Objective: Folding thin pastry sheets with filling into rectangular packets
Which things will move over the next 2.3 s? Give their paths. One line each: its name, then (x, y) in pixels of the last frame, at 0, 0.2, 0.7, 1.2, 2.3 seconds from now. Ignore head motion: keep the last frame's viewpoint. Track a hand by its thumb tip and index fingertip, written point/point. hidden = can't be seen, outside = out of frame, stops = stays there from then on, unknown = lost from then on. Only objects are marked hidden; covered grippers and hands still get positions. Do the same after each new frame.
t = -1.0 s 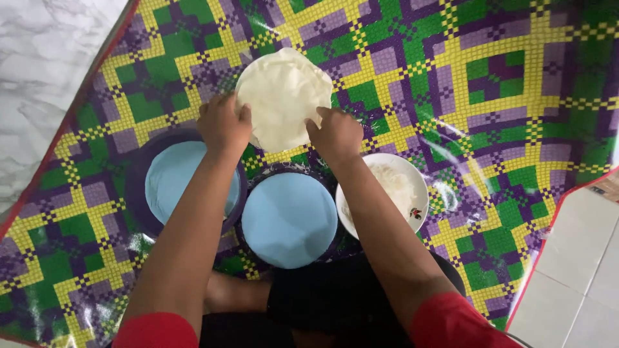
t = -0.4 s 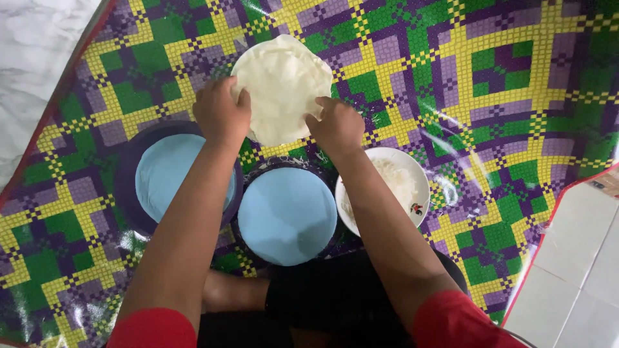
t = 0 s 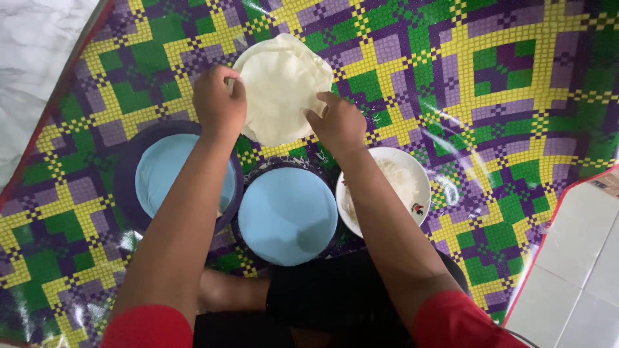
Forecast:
thin round pastry sheet: (285, 89) (287, 90) (319, 171) (287, 236) (284, 222)
left hand: (235, 82)/(235, 78) (248, 79)/(249, 77) (240, 186)/(240, 166) (241, 226)/(238, 223) (239, 238)/(233, 227)
right hand: (308, 114)/(318, 98) (301, 106)/(321, 88) (382, 223)/(359, 177) (315, 239)/(317, 212) (318, 212)/(314, 181)

